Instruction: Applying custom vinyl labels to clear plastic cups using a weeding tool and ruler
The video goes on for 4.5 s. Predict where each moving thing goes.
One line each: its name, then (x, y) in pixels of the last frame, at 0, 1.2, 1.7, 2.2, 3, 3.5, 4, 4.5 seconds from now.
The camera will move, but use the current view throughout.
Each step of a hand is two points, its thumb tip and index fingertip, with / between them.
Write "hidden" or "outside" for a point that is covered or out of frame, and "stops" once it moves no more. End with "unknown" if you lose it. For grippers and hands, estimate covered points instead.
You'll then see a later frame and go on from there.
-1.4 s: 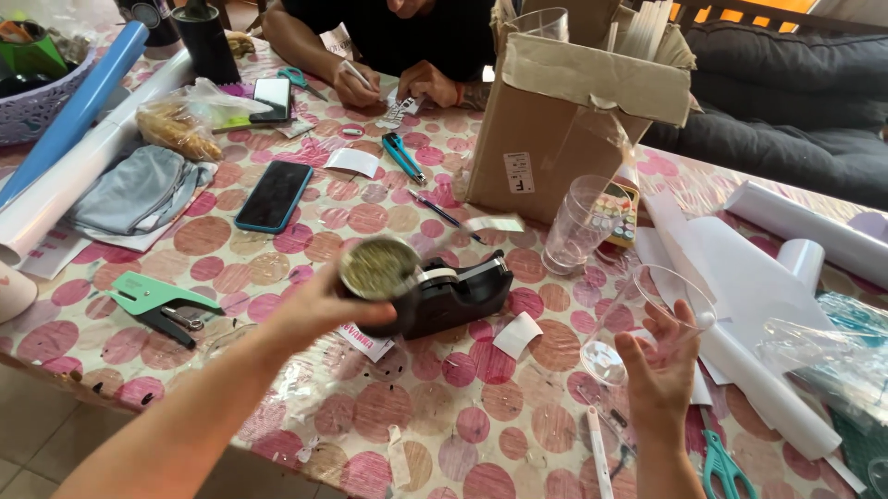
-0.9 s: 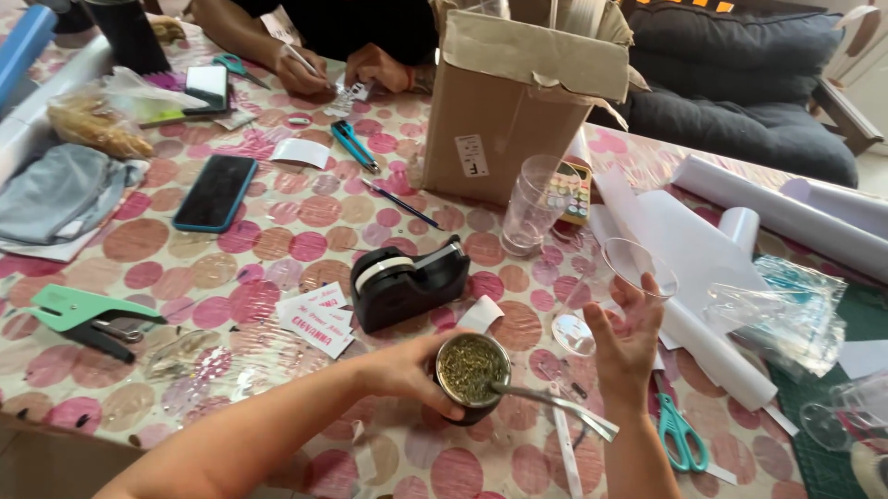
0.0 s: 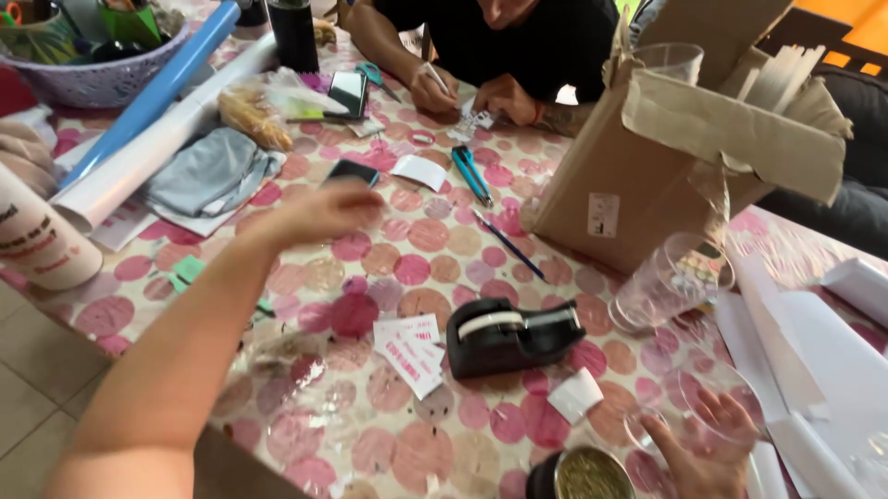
plastic bag of pastries: (264, 111) (276, 109) (280, 192) (290, 382) (285, 437) (295, 397) (341, 379) (342, 369)
left hand: (377, 217)/(385, 205) (232, 33)/(239, 37) unknown
right hand: (644, 423)/(718, 398) (729, 431)/(737, 389) unknown

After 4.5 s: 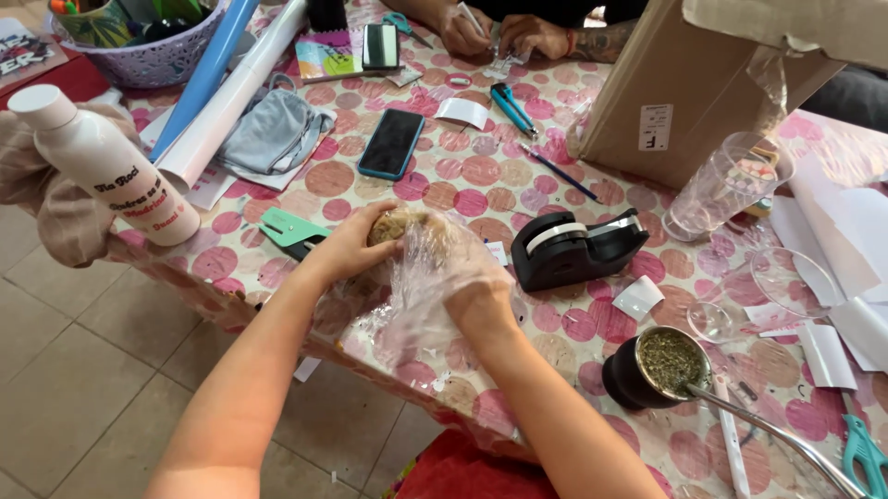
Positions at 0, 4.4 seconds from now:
plastic bag of pastries: (430, 273) (537, 181)
left hand: (403, 248)/(397, 204) (582, 287)/(594, 268)
right hand: (453, 291)/(455, 300) outside

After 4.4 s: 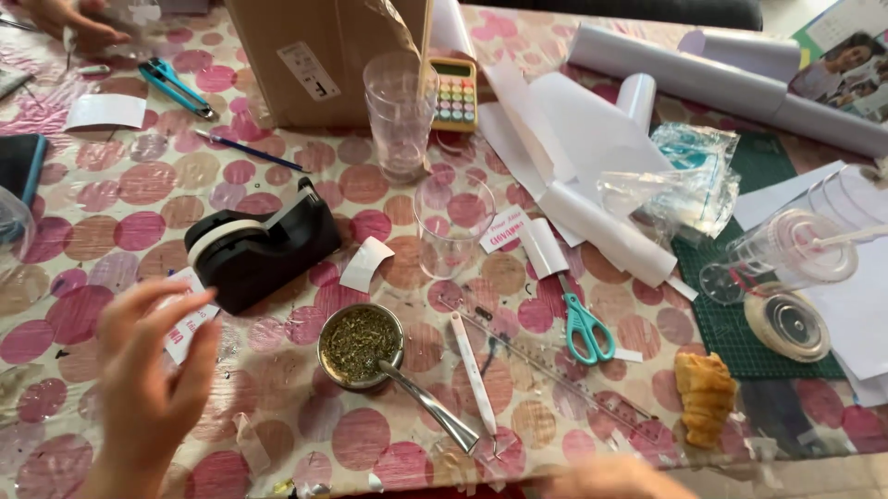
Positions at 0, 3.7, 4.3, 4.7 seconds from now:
clear plastic cup with pink lettering: (452, 222) (476, 222) (449, 226) (424, 233)
left hand: (211, 321)/(207, 297) (241, 148)/(264, 105) (434, 267)/(419, 184) (419, 268)/(400, 203)
right hand: outside/(576, 491) (457, 245)/(524, 169) (492, 204)/(509, 165) (453, 247)/(471, 231)

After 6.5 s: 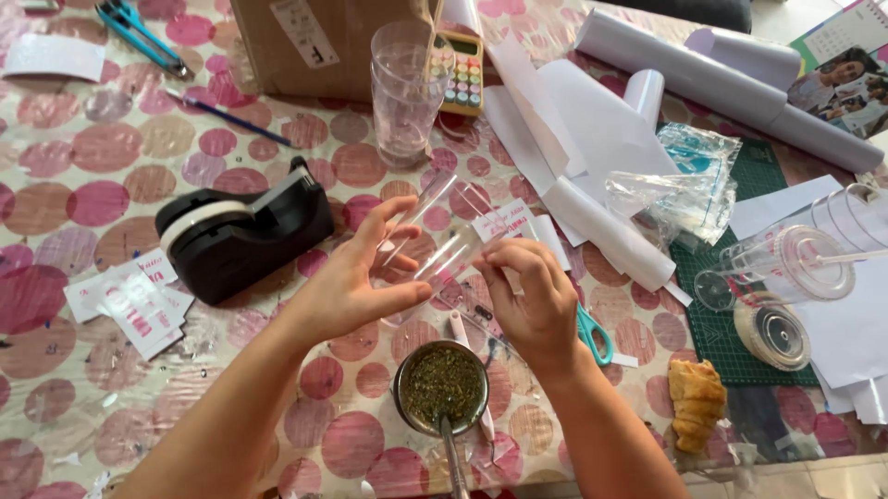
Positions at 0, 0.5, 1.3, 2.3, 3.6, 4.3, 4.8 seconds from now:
clear plastic cup with pink lettering: (430, 247) (421, 261) (423, 266) (420, 267) (421, 256) (412, 251) (410, 251)
strip of clear transfer tape: (455, 268) (450, 272) (447, 279) (444, 280) (436, 267) (427, 267) (427, 268)
left hand: (426, 298)/(411, 199) (412, 308)/(390, 207) (403, 293)/(396, 216) (393, 282)/(401, 222) (400, 265)/(396, 219) (379, 255)/(404, 222) (373, 253)/(405, 225)
right hand: (476, 257)/(489, 261) (460, 277)/(494, 306) (462, 285)/(485, 313) (459, 298)/(475, 315) (458, 288)/(435, 281) (450, 292)/(434, 286) (446, 289)/(433, 285)

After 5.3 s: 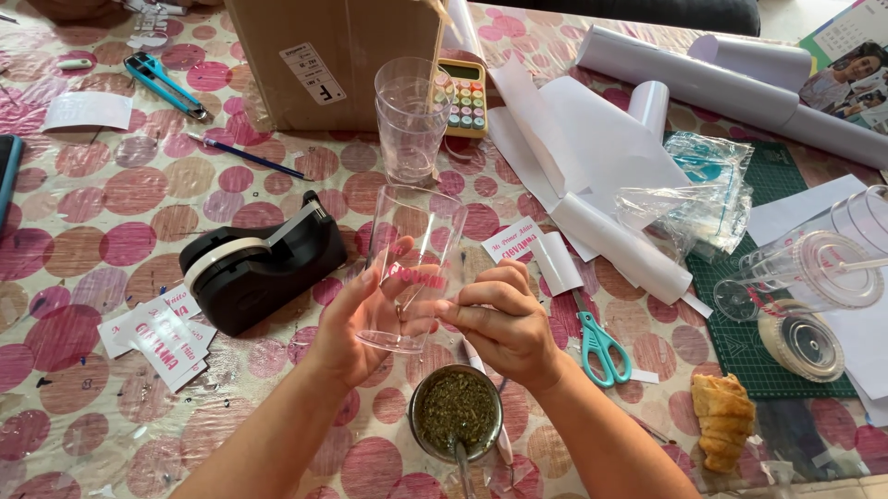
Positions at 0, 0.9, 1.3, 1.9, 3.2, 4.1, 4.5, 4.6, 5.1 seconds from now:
clear plastic cup with pink lettering: (409, 269) (402, 264) (398, 262) (393, 262) (416, 291) (401, 278) (398, 274) stops
strip of clear transfer tape: (430, 294) (428, 294) (427, 294) (428, 295) (460, 301) (435, 285) stops
left hand: (370, 273)/(411, 245) (355, 269)/(405, 245) (348, 266)/(401, 244) (345, 267)/(402, 242) (376, 295)/(425, 251) (367, 287)/(401, 233) (344, 277)/(411, 241) stops
right hand: (447, 313)/(438, 314) (444, 315)/(441, 321) (444, 314)/(439, 320) (447, 318)/(440, 318) (452, 295)/(457, 284) (467, 292)/(466, 300) (458, 294)/(460, 303) stops

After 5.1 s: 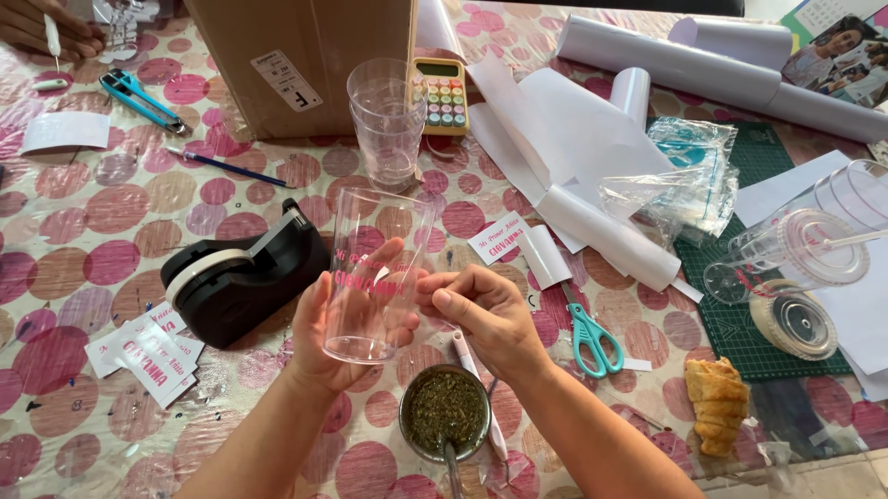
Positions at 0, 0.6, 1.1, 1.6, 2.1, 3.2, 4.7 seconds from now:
clear plastic cup with pink lettering: (375, 277) (373, 274) (369, 274) (368, 273) (354, 265) (369, 272) hidden
strip of clear transfer tape: (418, 284) (420, 283) (425, 280) (434, 280) (463, 251) hidden hidden
left hand: (321, 280)/(399, 247) (318, 275)/(401, 247) (315, 272)/(400, 246) (310, 274)/(398, 245) (300, 271)/(379, 234) (339, 292)/(361, 229) (364, 271)/(375, 240)
right hand: (440, 293)/(444, 300) (440, 296)/(445, 304) (442, 300)/(453, 312) (450, 301)/(463, 309) (505, 245)/(495, 247) (795, 480)/(788, 423) unknown

